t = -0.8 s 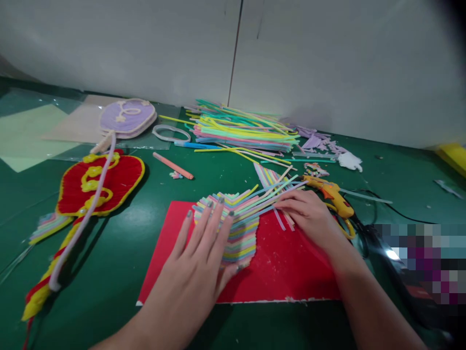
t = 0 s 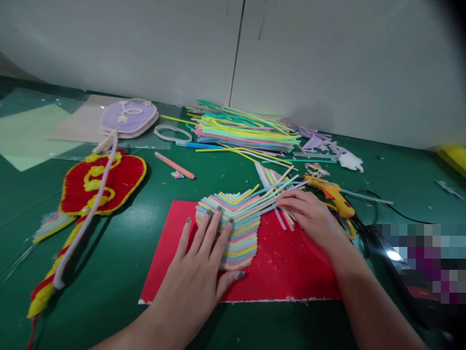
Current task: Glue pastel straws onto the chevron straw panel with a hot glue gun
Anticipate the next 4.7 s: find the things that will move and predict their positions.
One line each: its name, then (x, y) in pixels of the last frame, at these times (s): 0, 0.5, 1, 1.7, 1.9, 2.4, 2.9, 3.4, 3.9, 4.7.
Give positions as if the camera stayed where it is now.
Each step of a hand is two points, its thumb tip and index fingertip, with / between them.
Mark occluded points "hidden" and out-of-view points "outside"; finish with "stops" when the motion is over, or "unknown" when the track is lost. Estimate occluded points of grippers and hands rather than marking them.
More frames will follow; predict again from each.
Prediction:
right hand: (286, 206)/(275, 207) (284, 203)/(274, 204) (268, 210)/(262, 210) (265, 210)/(261, 213) (264, 210)/(261, 213) (260, 232)/(252, 208) (254, 255)/(249, 220) (254, 255)/(248, 220) (255, 257)/(254, 219) (257, 251)/(261, 215)

